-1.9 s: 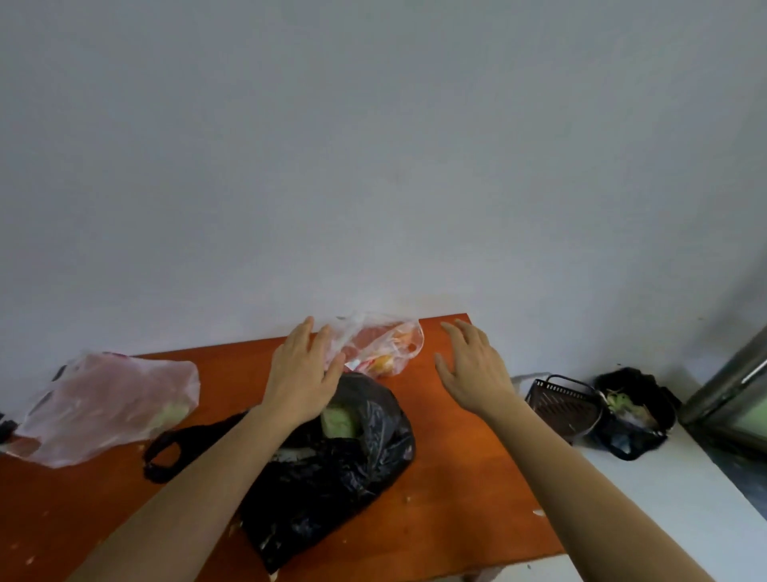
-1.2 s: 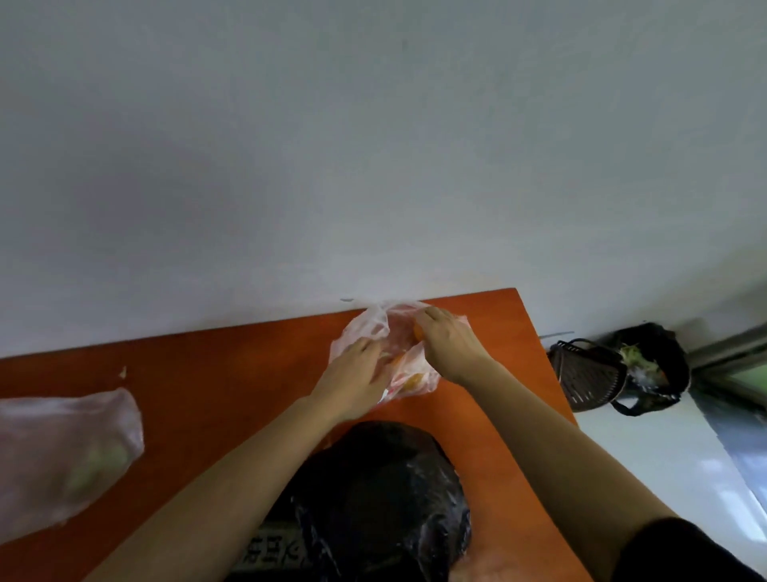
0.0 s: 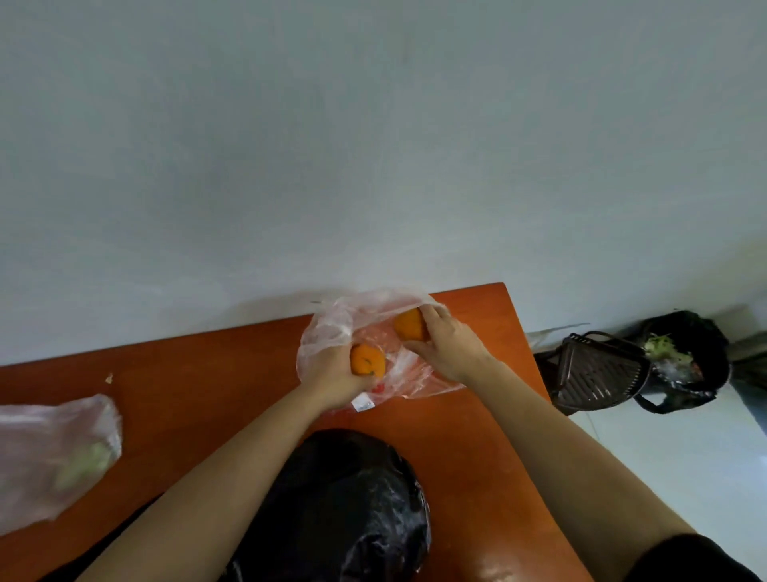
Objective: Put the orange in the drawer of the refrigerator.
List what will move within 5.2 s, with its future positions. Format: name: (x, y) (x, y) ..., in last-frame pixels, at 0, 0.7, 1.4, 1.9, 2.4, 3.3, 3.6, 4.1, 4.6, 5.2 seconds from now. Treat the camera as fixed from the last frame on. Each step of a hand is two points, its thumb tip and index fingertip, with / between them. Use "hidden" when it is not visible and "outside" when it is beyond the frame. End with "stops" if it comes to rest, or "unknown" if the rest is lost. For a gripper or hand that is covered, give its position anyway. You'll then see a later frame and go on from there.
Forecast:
orange: (367, 361) (301, 405) hidden hidden hidden hidden hidden hidden hidden hidden
orange: (411, 325) (414, 413) hidden hidden hidden hidden hidden hidden hidden hidden
small clear plastic bag: (378, 346) (451, 386) stops
left hand: (384, 380)/(363, 346) (318, 442)/(303, 379) unknown
right hand: (405, 342)/(419, 310) (392, 453)/(419, 387) unknown

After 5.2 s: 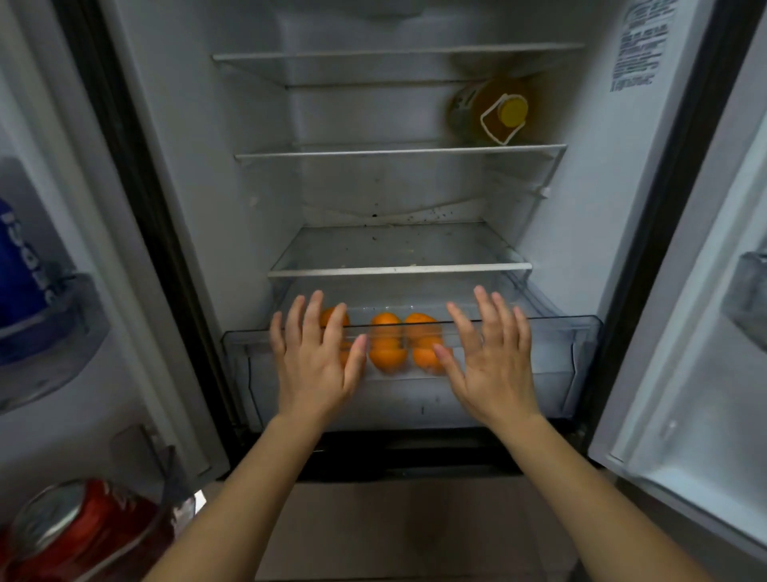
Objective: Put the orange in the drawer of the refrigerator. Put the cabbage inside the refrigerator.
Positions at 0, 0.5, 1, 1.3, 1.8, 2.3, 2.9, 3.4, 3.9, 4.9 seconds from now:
clear refrigerator drawer: (410, 372) (402, 322) (403, 314) (398, 309) stops
left hand: (358, 335)/(338, 315) (364, 286)/(346, 263) (359, 287)/(349, 263) (344, 327)/(329, 305) (251, 431)/(219, 370) unknown
right hand: (440, 345)/(454, 305) (423, 294)/(437, 259) (420, 293)/(430, 258) (408, 308)/(419, 273) (314, 369)/(344, 308) unknown

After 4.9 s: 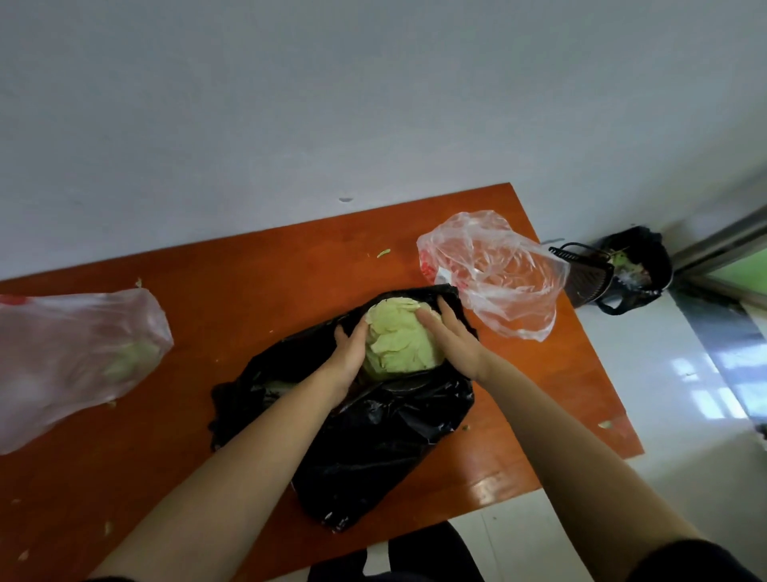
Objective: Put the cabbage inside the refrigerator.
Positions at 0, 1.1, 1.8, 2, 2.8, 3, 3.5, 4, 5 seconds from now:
green cabbage: (401, 337) (341, 400) hidden hidden hidden hidden hidden hidden hidden
left hand: (365, 314)/(336, 325) (303, 345)/(334, 345) unknown
right hand: (415, 313)/(438, 295) (322, 444)/(396, 312) unknown

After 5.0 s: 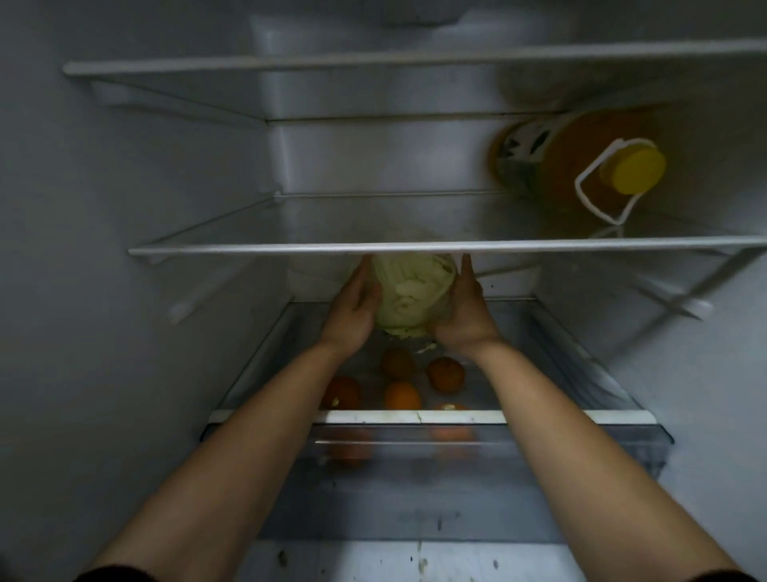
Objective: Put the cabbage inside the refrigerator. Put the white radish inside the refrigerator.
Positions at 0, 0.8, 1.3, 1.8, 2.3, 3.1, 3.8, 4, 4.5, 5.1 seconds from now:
left hand: (382, 283)/(372, 264) outside/(243, 532) unknown
right hand: (402, 316)/(461, 247) (437, 488)/(459, 420) unknown

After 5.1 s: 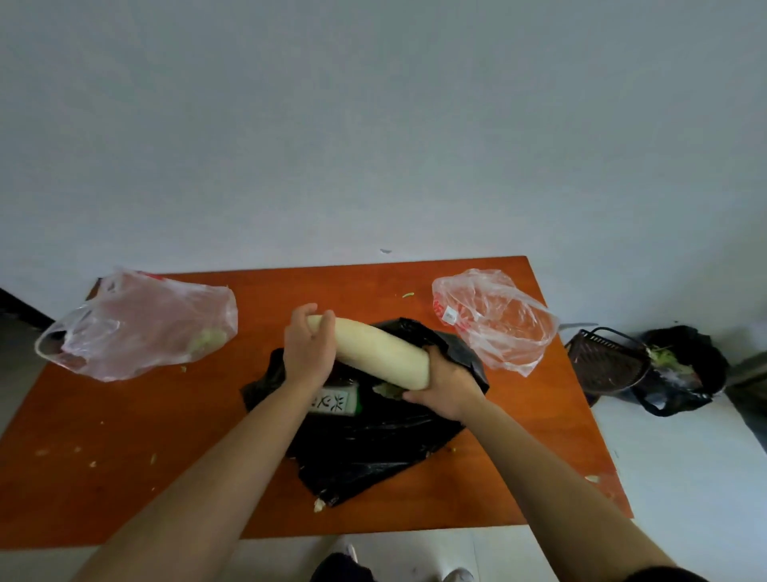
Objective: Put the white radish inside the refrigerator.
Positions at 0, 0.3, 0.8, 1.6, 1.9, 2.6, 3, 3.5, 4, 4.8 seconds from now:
white radish: (374, 352) (361, 279) (744, 442) hidden hidden hidden hidden hidden hidden hidden
left hand: (329, 308)/(317, 302) (342, 200)/(325, 164) (685, 225)/(667, 169) unknown
right hand: (401, 393)/(421, 343) (360, 343)/(392, 306) (639, 484)/outside unknown

